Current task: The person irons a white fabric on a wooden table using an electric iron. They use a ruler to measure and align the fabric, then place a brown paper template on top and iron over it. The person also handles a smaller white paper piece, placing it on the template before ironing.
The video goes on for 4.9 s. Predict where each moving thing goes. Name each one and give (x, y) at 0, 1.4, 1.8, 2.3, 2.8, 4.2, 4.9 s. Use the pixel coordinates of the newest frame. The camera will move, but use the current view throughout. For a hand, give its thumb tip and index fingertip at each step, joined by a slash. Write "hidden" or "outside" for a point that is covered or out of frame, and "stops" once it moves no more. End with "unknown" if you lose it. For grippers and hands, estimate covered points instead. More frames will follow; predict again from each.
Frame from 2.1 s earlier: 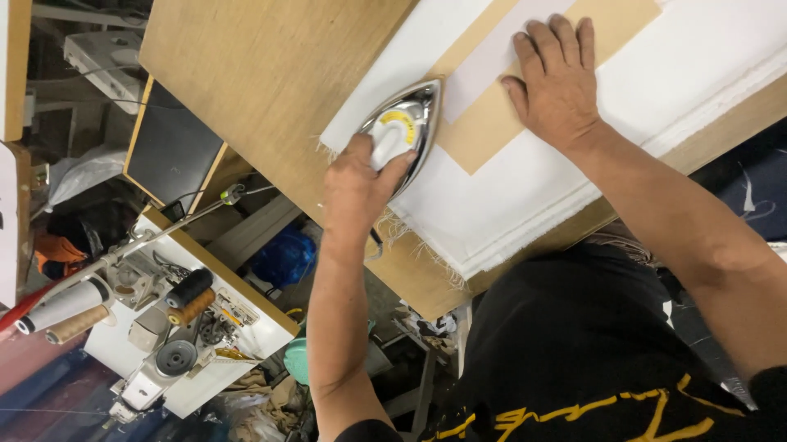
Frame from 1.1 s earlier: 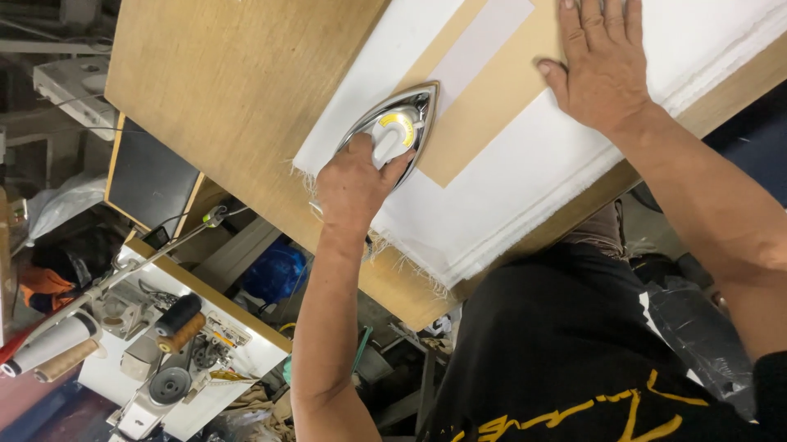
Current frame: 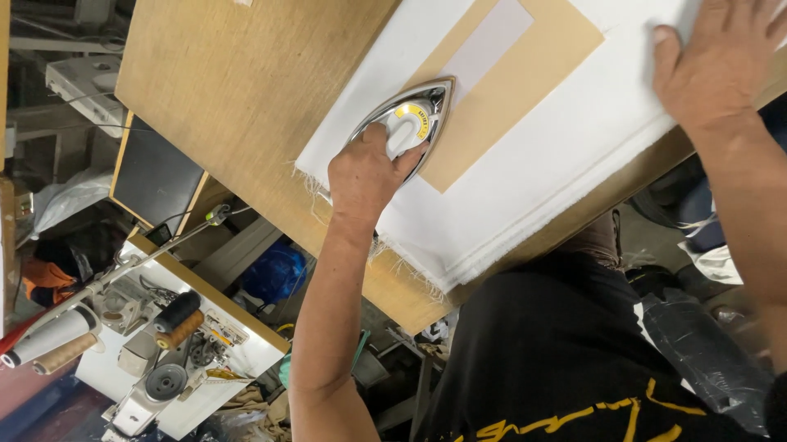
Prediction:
chrome electric iron with white handle: (396, 134) (407, 120) (406, 125) (409, 124) (409, 125) (424, 110) (432, 101)
left hand: (426, 146)/(375, 144) (442, 135)/(389, 139) (441, 135)/(390, 134) (442, 132)/(391, 131) (441, 133)/(390, 133) (456, 120)/(403, 116) (466, 110)/(411, 107)
right hand: (656, 22)/outside (709, 9)/outside (707, 17)/outside stops

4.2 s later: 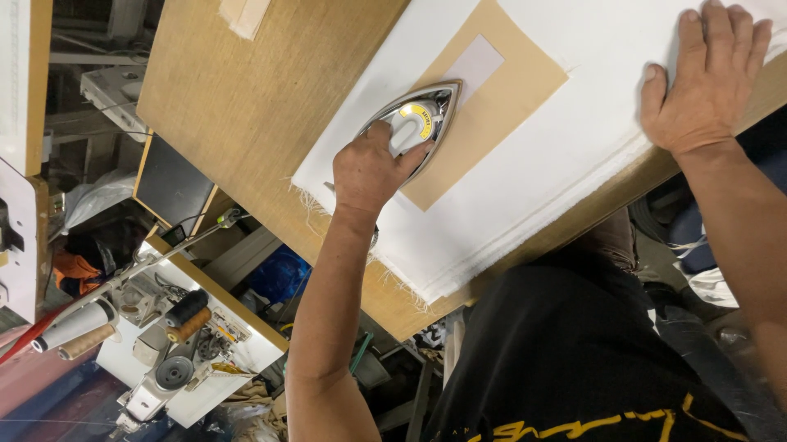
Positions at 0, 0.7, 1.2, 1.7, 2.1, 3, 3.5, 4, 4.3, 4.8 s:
chrome electric iron with white handle: (401, 136) (408, 129) (414, 123) (418, 118) (422, 114) (428, 108) (430, 105) (432, 103) stops
left hand: (430, 146)/(382, 141) (438, 138)/(389, 134) (445, 134)/(395, 128) (450, 129)/(400, 122) (454, 124)/(404, 115) (460, 119)/(410, 110) (464, 116)/(412, 108) (467, 113)/(415, 105) stops

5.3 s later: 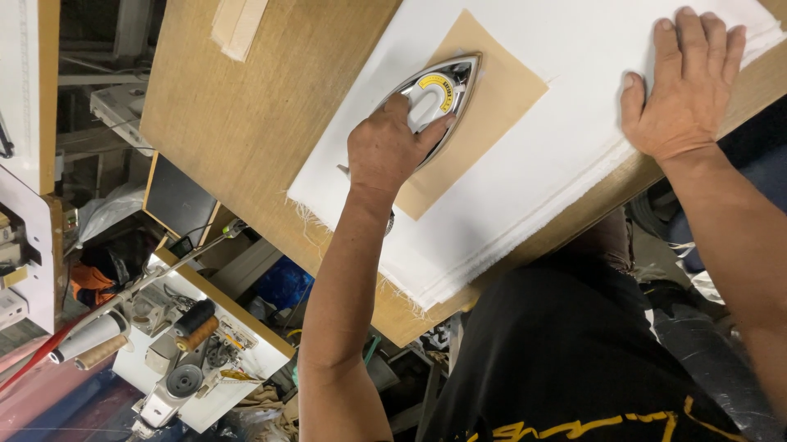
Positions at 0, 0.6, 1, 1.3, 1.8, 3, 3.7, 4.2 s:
chrome electric iron with white handle: (417, 112) (422, 104) (428, 98) (432, 94) (440, 84) (453, 74) (451, 57) (451, 68)
left hand: (452, 120)/(402, 113) (456, 112)/(407, 103) (462, 104)/(413, 95) (465, 97)/(415, 93) (477, 87)/(422, 83) (503, 78)/(442, 59) (503, 55)/(436, 51) (489, 59)/(434, 68)
right hand: (631, 70)/(663, 23) (633, 71)/(664, 23) (633, 70)/(664, 22) (632, 72)/(663, 23) (633, 71)/(664, 24) (637, 68)/(668, 18) (689, 34)/outside outside

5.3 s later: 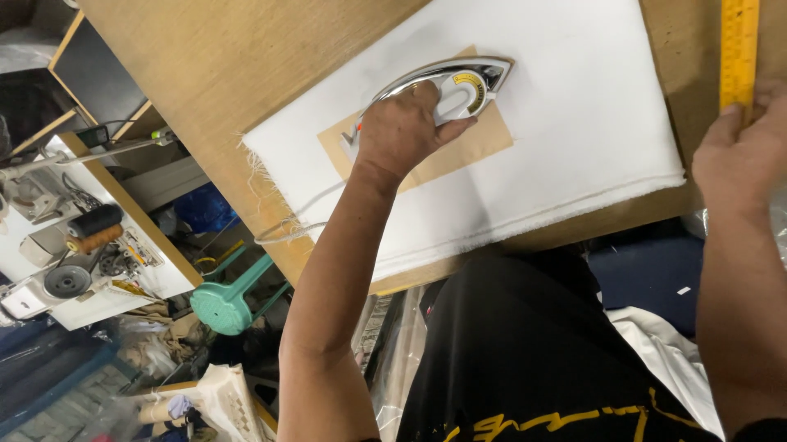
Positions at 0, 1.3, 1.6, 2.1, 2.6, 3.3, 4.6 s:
chrome electric iron with white handle: (430, 104) (421, 106) (420, 110) (419, 107) (423, 104) (419, 104) (407, 110)
yellow ruler: (738, 61) (562, 71) (563, 70) (560, 71) (561, 69) (552, 60) (549, 57)
left hand: (474, 122)/(421, 108) (483, 113)/(445, 79) (477, 120)/(433, 92) (473, 120)/(420, 104) (473, 119)/(426, 98) (471, 118)/(424, 103) (455, 126)/(406, 111)
right hand: (731, 103)/(748, 92) (584, 122)/(602, 101) (589, 119)/(608, 100) (588, 119)/(609, 97) (588, 115)/(614, 96) (577, 105)/(598, 86) (579, 101)/(595, 84)

